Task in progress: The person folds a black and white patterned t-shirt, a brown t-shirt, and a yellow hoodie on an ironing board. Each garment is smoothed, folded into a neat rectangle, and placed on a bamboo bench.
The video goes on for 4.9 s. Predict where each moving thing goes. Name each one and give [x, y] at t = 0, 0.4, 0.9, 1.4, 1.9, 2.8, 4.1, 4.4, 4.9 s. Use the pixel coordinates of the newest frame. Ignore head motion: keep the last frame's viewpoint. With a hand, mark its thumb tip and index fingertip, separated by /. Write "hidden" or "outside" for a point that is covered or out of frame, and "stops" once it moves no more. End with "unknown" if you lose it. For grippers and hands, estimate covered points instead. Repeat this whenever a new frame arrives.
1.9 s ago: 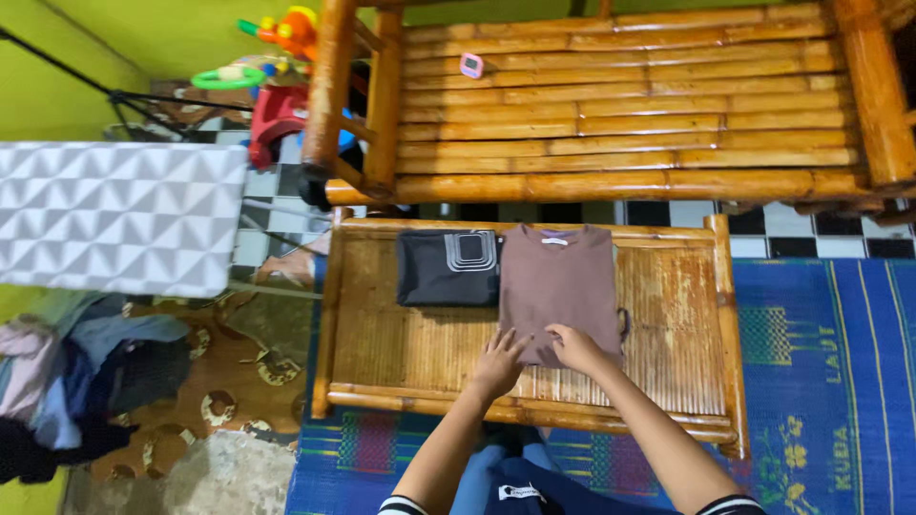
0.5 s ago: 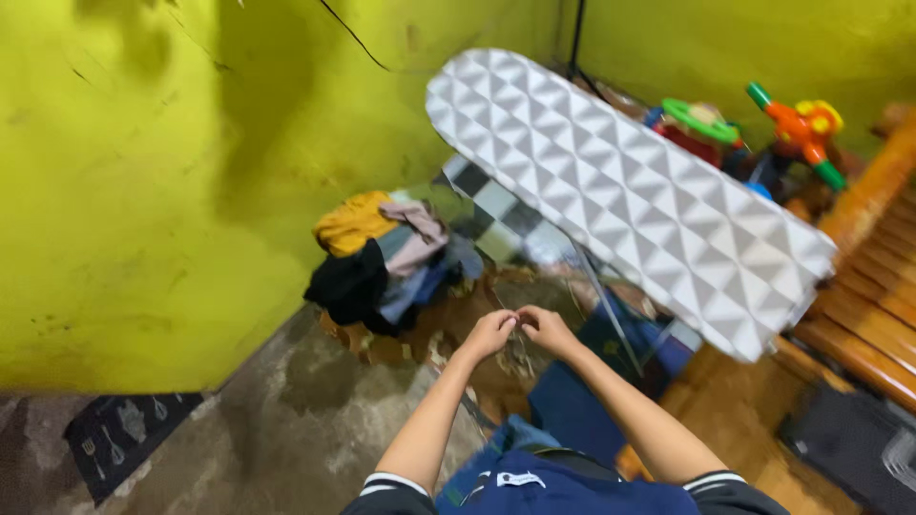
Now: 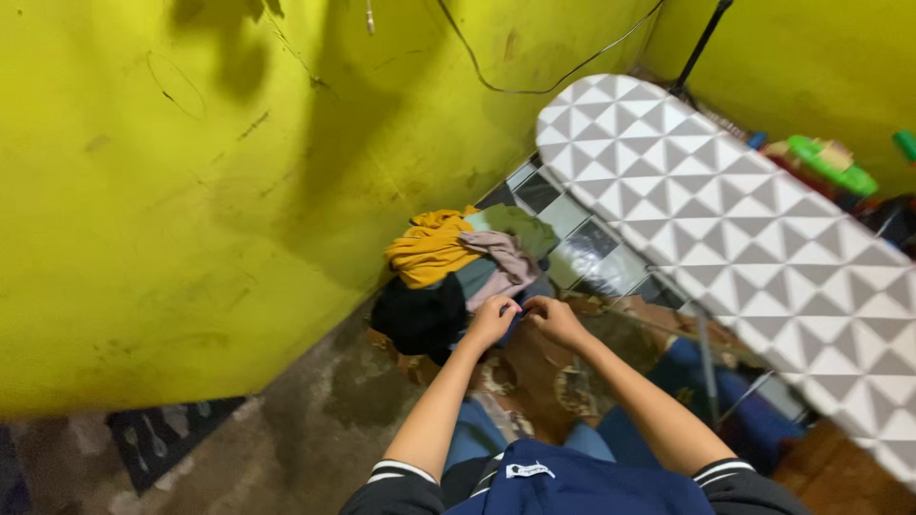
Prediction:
yellow zip-up hoodie: [431, 248] [431, 248] [435, 241] [440, 242] [411, 218] [547, 195] [914, 338] [852, 327] [864, 314]
left hand: [514, 311]/[514, 311] [468, 290]/[464, 288] [456, 289]/[450, 256] [412, 255]/[416, 246] [368, 214]/[374, 200] [483, 111]/[494, 110] [773, 308]/[796, 264] [820, 310]/[838, 284] [791, 264]/[833, 240]
right hand: [532, 316]/[527, 305] [499, 298]/[495, 288] [481, 302]/[483, 274] [484, 306]/[475, 277] [470, 303]/[472, 278] [543, 240]/[572, 213] outside [898, 305]/[885, 285] outside

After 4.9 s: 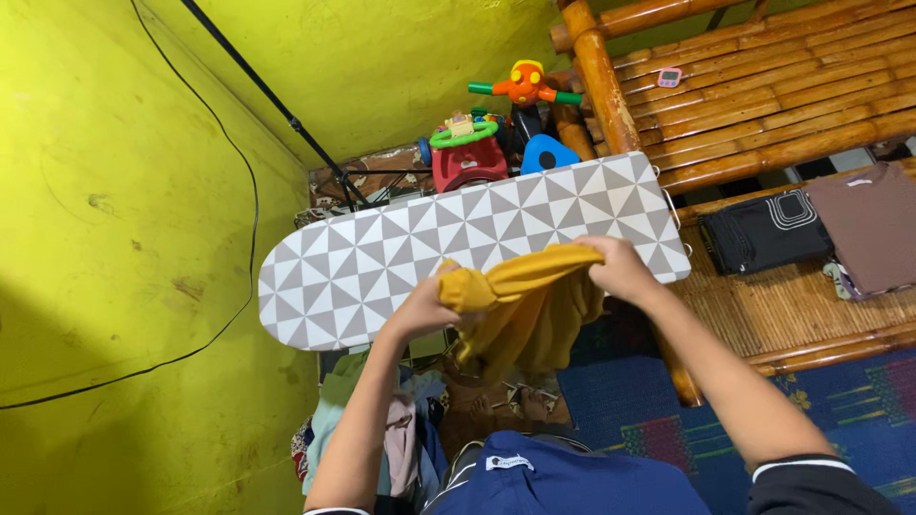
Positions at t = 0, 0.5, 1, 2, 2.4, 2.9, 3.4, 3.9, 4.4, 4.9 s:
yellow zip-up hoodie: [527, 303] [505, 293] [556, 274] [545, 286] [531, 303] [672, 102] [533, 206] [506, 244] [499, 253] [476, 253]
left hand: [463, 318]/[468, 276] [379, 279]/[373, 274] [513, 337]/[517, 311] [420, 311]/[426, 296] [543, 242]/[570, 230] [615, 28]/outside [403, 141]/[412, 137] [386, 242]/[378, 226] [411, 273]/[413, 255] [377, 285]/[373, 267]
right hand: [595, 264]/[574, 241] [576, 272]/[576, 270] [563, 205]/[539, 213] [617, 228]/[605, 225] [572, 317]/[556, 279] [769, 32]/[748, 14] [442, 236]/[455, 208] [475, 268]/[475, 259] [569, 268]/[561, 256] [546, 242]/[548, 242]

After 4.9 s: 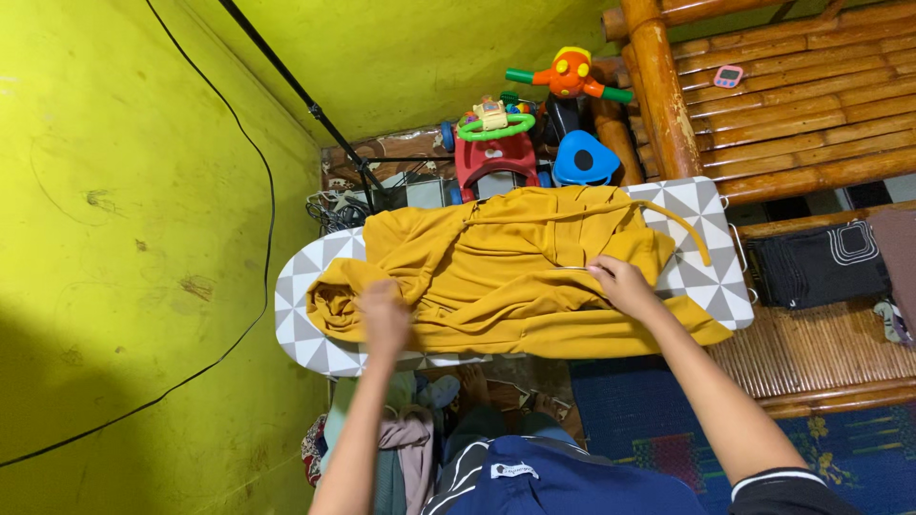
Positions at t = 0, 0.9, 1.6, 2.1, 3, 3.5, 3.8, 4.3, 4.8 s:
yellow zip-up hoodie: [508, 275] [496, 271] [498, 277] [502, 286] [484, 281] [478, 265] [478, 252] [475, 284] [481, 288]
left hand: [400, 302]/[396, 282] [422, 286]/[403, 259] [382, 333]/[366, 328] [377, 343]/[368, 331] [395, 226]/[400, 218] [338, 243]/[345, 240] [296, 241]/[301, 238] [345, 312]/[351, 305] [425, 313]/[422, 301]
right hand: [587, 269]/[588, 267] [622, 192]/[635, 178] [650, 260]/[651, 254] [644, 286]/[645, 269] [549, 207]/[552, 191] [514, 171]/[496, 156] [601, 99]/[591, 80] [586, 285]/[582, 276] [563, 255]/[581, 235]

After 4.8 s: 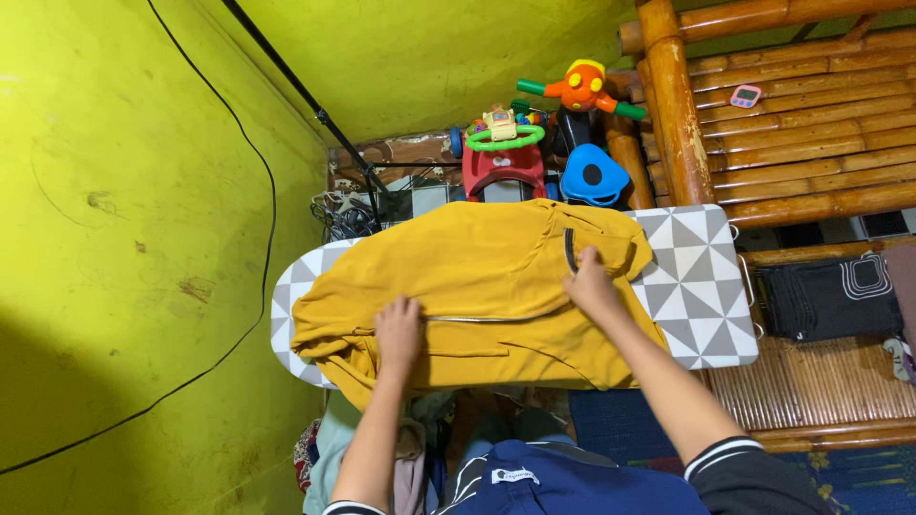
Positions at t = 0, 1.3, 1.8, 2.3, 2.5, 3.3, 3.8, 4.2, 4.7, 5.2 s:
yellow zip-up hoodie: [475, 298] [471, 278] [491, 291] [495, 295] stops
left hand: [416, 318]/[414, 305] [535, 262]/[545, 247] [430, 326]/[440, 318] [501, 196]/[490, 175] [485, 214]/[463, 206] [388, 231]/[369, 217] [373, 228]/[369, 228] [368, 234]/[359, 221] [409, 312]/[398, 284] [406, 343]/[399, 337]
right hand: [562, 271]/[582, 252] [600, 226]/[610, 228] [609, 312]/[620, 282] [566, 240]/[576, 243] [586, 234]/[592, 244] [619, 217]/[631, 208] [618, 221]/[626, 215] [666, 222]/[678, 223] [682, 246]/[676, 243] [602, 310]/[623, 298]

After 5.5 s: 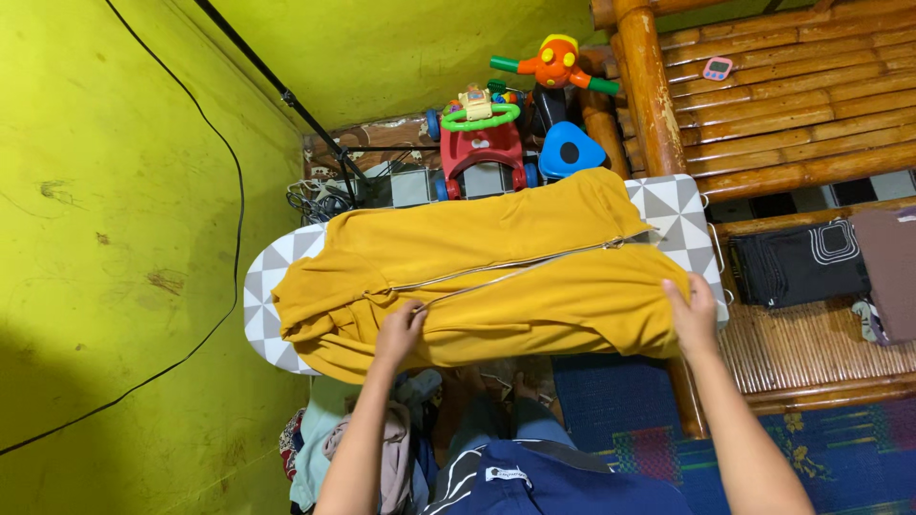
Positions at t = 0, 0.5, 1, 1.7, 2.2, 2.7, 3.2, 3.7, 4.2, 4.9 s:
yellow zip-up hoodie: [479, 279] [479, 282] [481, 278] [470, 278] [473, 278] [466, 270] [463, 269] [470, 266] [466, 265] [461, 264]
left hand: [425, 312]/[420, 306] [407, 362]/[399, 343] [370, 286]/[358, 269] [350, 350]/[333, 352] [302, 328]/[296, 332] [332, 336]/[316, 338] [346, 331]/[323, 310] [372, 272]/[355, 268] [300, 297]/[297, 295] [468, 260]/[463, 246]
right hand: [665, 285]/[669, 278] [628, 276]/[636, 271] [640, 239]/[646, 241] [625, 296]/[637, 291] [623, 309]/[630, 306] [621, 286]/[621, 278] [612, 265]/[619, 262] [627, 193]/[629, 199] [611, 235]/[610, 239] [588, 207]/[599, 213]

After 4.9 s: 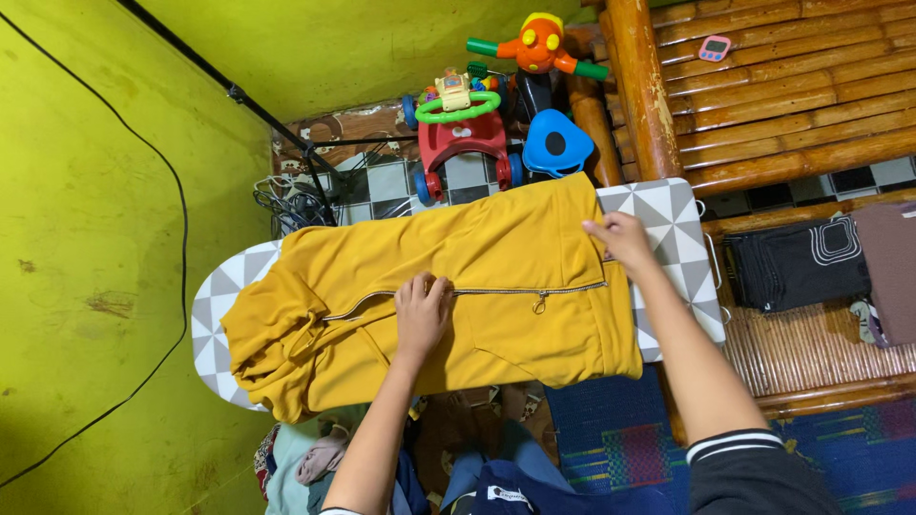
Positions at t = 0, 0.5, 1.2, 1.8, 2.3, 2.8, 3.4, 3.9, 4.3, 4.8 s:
yellow zip-up hoodie: [444, 296] [444, 291] [453, 294] [453, 297] [454, 294] [459, 300] [458, 302] [458, 320] [458, 324] [451, 331]
left hand: [450, 295]/[445, 280] [472, 295]/[470, 286] [354, 322]/[350, 304] [358, 347]/[338, 330] [348, 375]/[339, 358] [349, 327]/[351, 314] [354, 344]/[343, 321] [308, 360]/[288, 344] [269, 372]/[258, 355] [280, 366]/[252, 360]
right hand: [583, 226]/[595, 231] [612, 226]/[622, 220] [627, 236]/[634, 238] [632, 283]/[638, 262] [636, 301]/[634, 290] [659, 268]/[660, 261] [648, 279]/[671, 257] [457, 337]/[449, 319] [431, 340]/[429, 328] [417, 347]/[421, 328]

